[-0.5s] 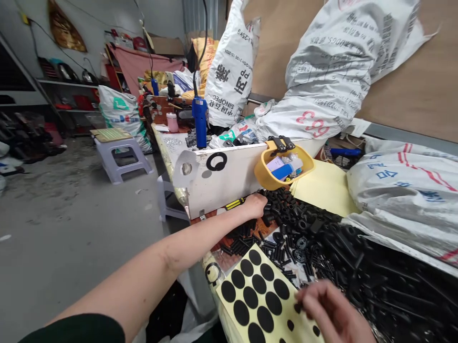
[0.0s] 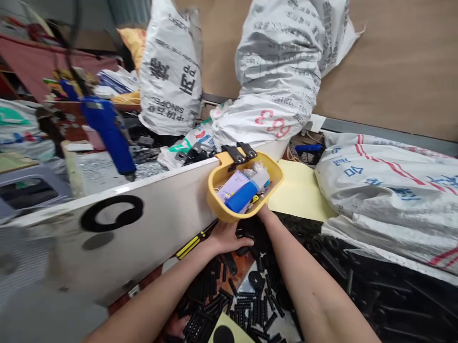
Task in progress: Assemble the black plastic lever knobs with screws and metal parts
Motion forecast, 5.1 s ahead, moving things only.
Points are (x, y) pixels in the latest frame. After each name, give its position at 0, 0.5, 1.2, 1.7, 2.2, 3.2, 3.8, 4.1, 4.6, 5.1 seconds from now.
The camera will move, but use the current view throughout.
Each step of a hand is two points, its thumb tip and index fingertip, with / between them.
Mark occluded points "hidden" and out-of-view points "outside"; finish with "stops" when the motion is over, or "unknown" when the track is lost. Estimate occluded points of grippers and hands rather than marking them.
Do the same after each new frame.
left hand: (253, 243)/(248, 212) (256, 265)/(253, 217) (271, 289)/(272, 268) (280, 294)/(285, 280) outside unknown

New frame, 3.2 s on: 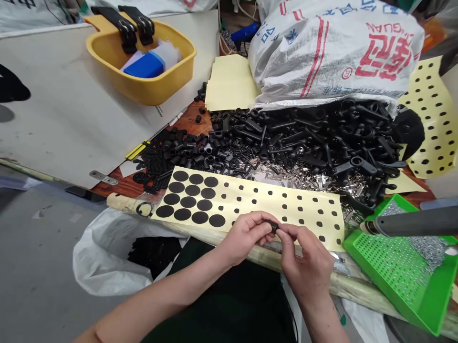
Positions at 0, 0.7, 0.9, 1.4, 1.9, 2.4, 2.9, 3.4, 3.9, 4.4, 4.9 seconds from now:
short black plastic sleeve: (271, 226) (269, 225) (271, 226) (269, 226) (267, 222) (268, 223) (267, 223) (268, 224) (265, 219) stops
thin black plastic rod: (279, 230) (277, 227) (278, 228) (278, 228) (277, 225) (277, 226) (276, 225) (277, 225) (274, 218) stops
left hand: (277, 226)/(279, 225) (273, 230)/(277, 227) (276, 230)/(278, 226) (273, 230)/(277, 227) (273, 224)/(274, 221) (273, 226)/(276, 222) (273, 228)/(275, 223) (274, 229)/(274, 223) (269, 221)/(269, 217) (270, 222)/(271, 218) (270, 221)/(268, 213)
right hand: (285, 229)/(281, 231) (280, 228)/(278, 232) (283, 230)/(278, 234) (278, 230)/(279, 234) (274, 227)/(278, 225) (278, 227)/(278, 235) (278, 226)/(277, 231) (280, 225)/(278, 227) (273, 218)/(275, 217) (272, 220)/(274, 223) (272, 220)/(274, 222)

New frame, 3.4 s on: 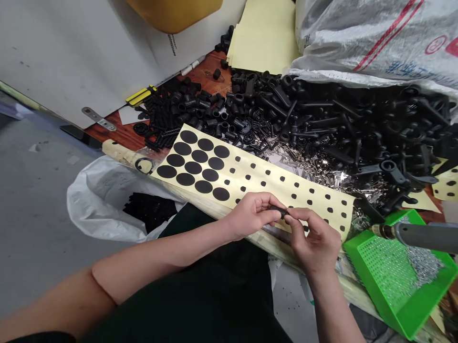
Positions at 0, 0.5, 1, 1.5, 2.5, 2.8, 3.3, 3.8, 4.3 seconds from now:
short black plastic sleeve: (277, 210) (275, 204) (274, 205) (275, 203) (236, 178) (230, 176) stops
thin black plastic rod: (286, 213) (284, 206) (283, 208) (283, 206) (245, 181) (238, 178) stops
left hand: (284, 217)/(286, 211) (282, 208)/(282, 203) (282, 209)/(283, 205) (285, 209)/(282, 200) (236, 182)/(240, 179) (227, 174)/(234, 178) (228, 175)/(234, 175) (241, 170)/(248, 173) (267, 144)/(271, 147)
right hand: (290, 214)/(288, 216) (285, 206)/(286, 204) (284, 207)/(283, 210) (286, 207)/(284, 209) (289, 166)/(287, 168) (285, 153)/(279, 154) (286, 156)/(284, 159) (295, 152)/(297, 158) (305, 148)/(302, 145)

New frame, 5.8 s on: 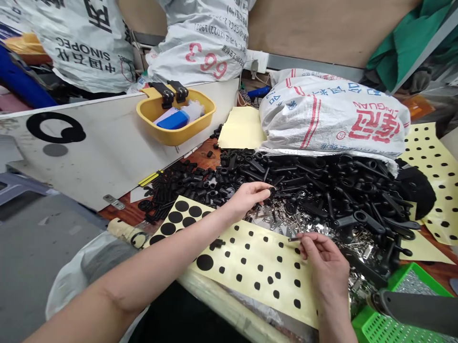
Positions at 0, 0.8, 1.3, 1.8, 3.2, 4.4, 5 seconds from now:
flat metal pin: (294, 239) (295, 282) (292, 288) (292, 288) (290, 285) (291, 284) (290, 282)
round black plastic cap: (271, 191) (284, 278) (280, 278) (280, 278) stops
left hand: (271, 192)/(276, 192) (283, 286)/(287, 268) (281, 282)/(286, 261) (283, 287)/(286, 268) (286, 289)/(289, 270) stops
right hand: (302, 236)/(304, 236) (304, 288)/(310, 286) (301, 296)/(308, 296) (299, 301)/(306, 301) (291, 293)/(296, 285) (293, 291)/(298, 284) (294, 287)/(296, 280)

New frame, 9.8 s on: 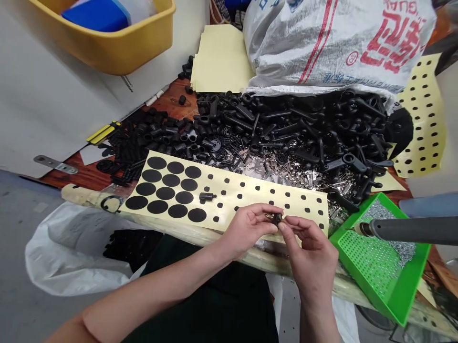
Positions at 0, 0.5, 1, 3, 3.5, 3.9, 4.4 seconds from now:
short black plastic sleeve: (205, 197) (205, 197) (205, 197) (205, 197) (221, 199) (234, 200) (263, 217)
flat metal pin: (282, 220) (283, 220) (285, 220) hidden hidden (270, 217) (273, 218)
left hand: (281, 229)/(283, 213) (281, 230)/(283, 211) (282, 233)/(284, 215) (285, 230)/(282, 213) (207, 199)/(217, 189) (236, 207)/(236, 200) (271, 227)/(268, 215)

